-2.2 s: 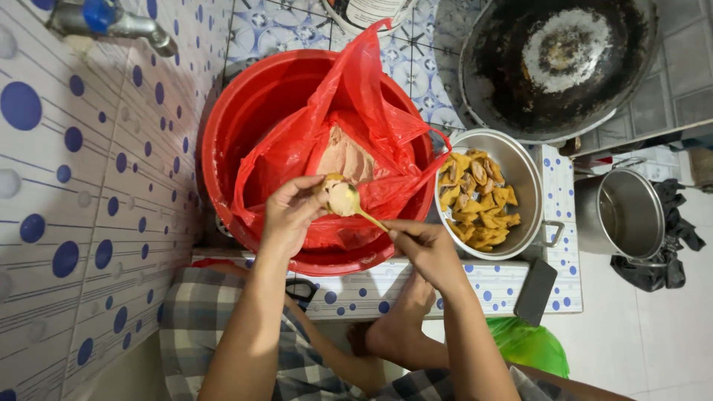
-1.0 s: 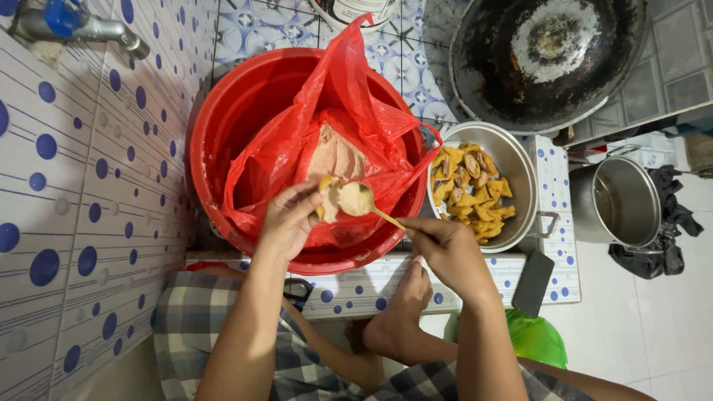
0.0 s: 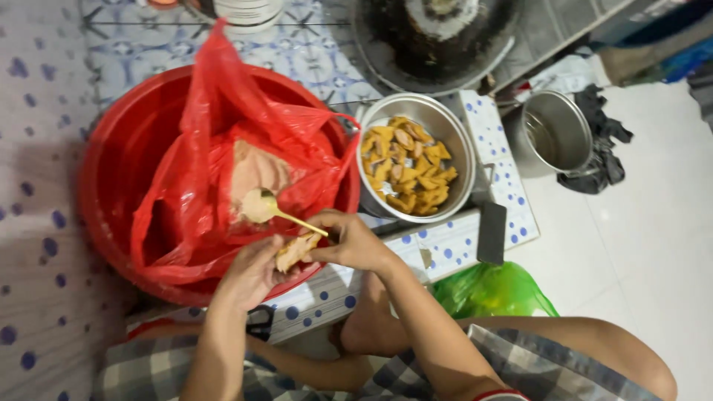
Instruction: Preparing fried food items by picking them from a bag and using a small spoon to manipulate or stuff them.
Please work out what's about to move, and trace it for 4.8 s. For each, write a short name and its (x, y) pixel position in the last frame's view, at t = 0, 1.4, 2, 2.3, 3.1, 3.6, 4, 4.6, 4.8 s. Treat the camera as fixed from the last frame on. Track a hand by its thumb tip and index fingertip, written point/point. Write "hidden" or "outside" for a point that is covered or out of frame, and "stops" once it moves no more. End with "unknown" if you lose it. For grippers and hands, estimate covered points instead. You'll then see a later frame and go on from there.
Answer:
small gold spoon: (283, 215) (442, 153) (282, 203) (262, 221) (279, 214) (281, 217) (277, 220) (255, 232) (253, 234)
fried tofu piece: hidden hidden (274, 255) (264, 258) (285, 252) (282, 253) (273, 252) (234, 231) (233, 233)
left hand: (282, 236)/(296, 241) (261, 233)/(274, 222) (273, 258)/(254, 235) (255, 250)/(245, 244) (277, 258)/(270, 235) (273, 253)/(268, 243) (263, 252)/(257, 246) (230, 239)/(225, 238) (224, 241)/(220, 239)
right hand: (303, 264)/(298, 233) (430, 174)/(438, 163) (285, 243)/(284, 228) (281, 265)/(276, 248) (296, 256)/(289, 241) (293, 254)/(288, 240) (285, 248)/(282, 238) (295, 249)/(278, 235) (295, 250)/(276, 238)

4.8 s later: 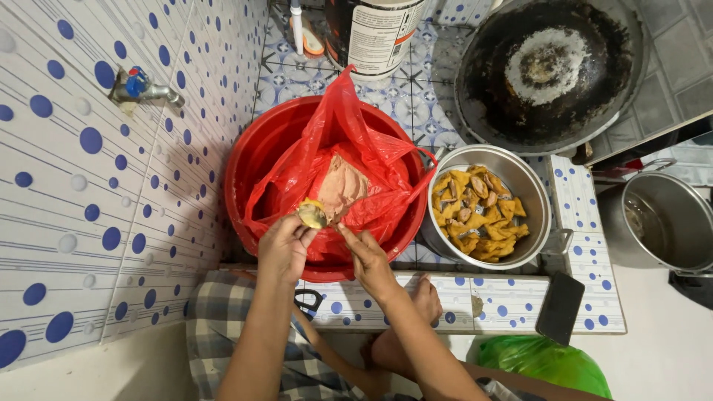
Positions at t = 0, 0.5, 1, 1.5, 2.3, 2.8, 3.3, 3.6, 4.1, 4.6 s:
small gold spoon: (324, 221) (323, 223) (338, 226) (365, 213) (333, 235) (360, 200) (353, 172) (354, 190) (356, 187) (342, 200)
fried tofu piece: (311, 213) (303, 214) (295, 212) (324, 234) (320, 231) (307, 222) (304, 220) (304, 218) (305, 219) (305, 213)
left hand: (303, 216)/(301, 214) (285, 217)/(292, 210) (287, 217)/(284, 211) (316, 236)/(314, 225) (308, 233)/(308, 226) (298, 223)/(296, 219) (297, 221)/(293, 219) (296, 220)/(294, 218) (298, 220)/(296, 219) (298, 210)/(297, 210)
right hand: (352, 245)/(340, 229) (357, 247)/(343, 230) (364, 241)/(354, 232) (387, 234)/(379, 227) (365, 247)/(357, 241) (388, 222)/(379, 214) (372, 183)/(370, 180) (371, 193)/(372, 193) (379, 193)/(374, 190) (369, 214)/(363, 209)

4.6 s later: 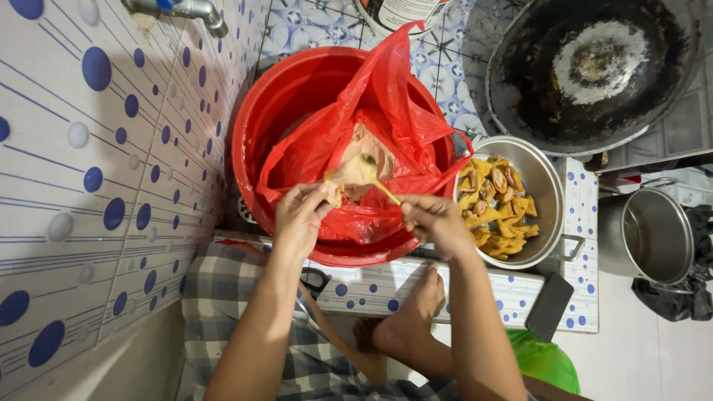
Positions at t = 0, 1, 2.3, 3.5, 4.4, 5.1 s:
small gold spoon: (377, 183) (356, 204) (382, 202) (532, 211) (594, 198) (618, 199)
fried tofu piece: (332, 192) (300, 179) (367, 240) hidden hidden hidden
left hand: (325, 188)/(323, 187) (289, 175)/(290, 177) (363, 231)/(366, 230) (350, 218)/(362, 212) (482, 213)/(478, 216) (484, 213)/(483, 215)
right hand: (407, 204)/(399, 196) (392, 230)/(378, 219) (374, 256)/(377, 229) (511, 219)/(518, 221) (571, 211)/(577, 208) (597, 210)/(600, 207)

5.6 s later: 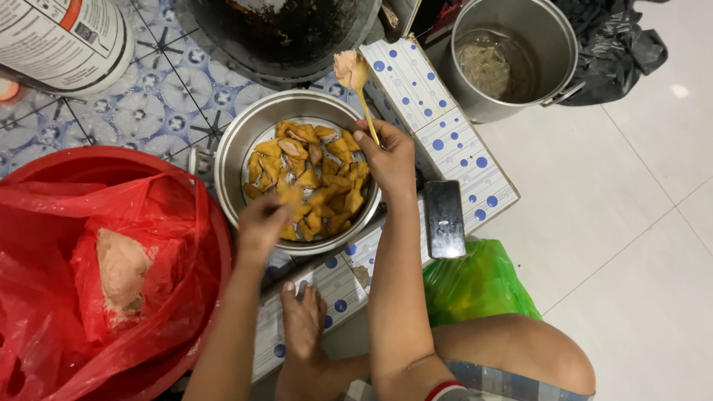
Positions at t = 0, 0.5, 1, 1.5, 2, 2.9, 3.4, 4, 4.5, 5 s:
small gold spoon: (362, 99) (210, 133) (37, 331) (111, 296) (118, 289) (110, 335) (119, 339) (98, 324) (120, 367) (116, 247)
fried tofu piece: (289, 198) (198, 297) (86, 350) (127, 334) (118, 348) (94, 344) (93, 346) (37, 360) (63, 356) (62, 348)
left hand: (294, 207)/(289, 203) (204, 303)/(196, 285) (98, 354)/(82, 337) (129, 337)/(127, 331) (101, 354)/(102, 336) (83, 354)/(85, 346) (72, 358)/(82, 346) (20, 374)/(21, 356) (53, 365)/(41, 349) (50, 363)/(44, 346)
right hand: (355, 132)/(359, 121) (218, 198)/(231, 189) (65, 387)/(86, 349) (131, 347)/(133, 324) (136, 337)/(138, 321) (155, 342)/(129, 339) (166, 343)/(135, 340) (137, 339)/(119, 330) (147, 370)/(148, 360) (142, 252)/(134, 246)

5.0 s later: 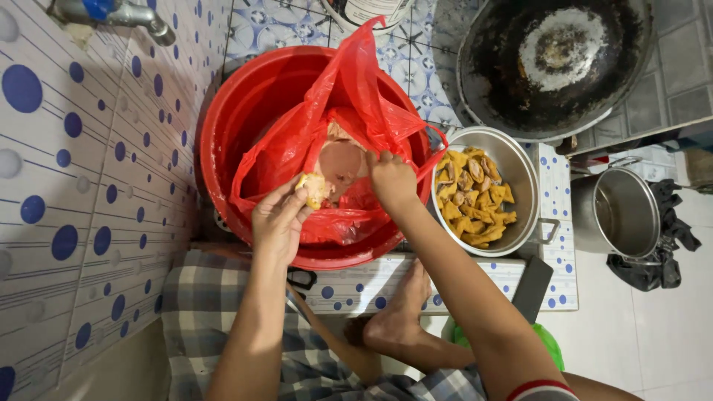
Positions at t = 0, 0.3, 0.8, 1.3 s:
small gold spoon: (362, 148) (351, 167) (353, 169) (349, 189)
right hand: (378, 165)/(372, 157) (366, 177)/(365, 180) (382, 176)/(373, 172) (375, 216)/(369, 203)

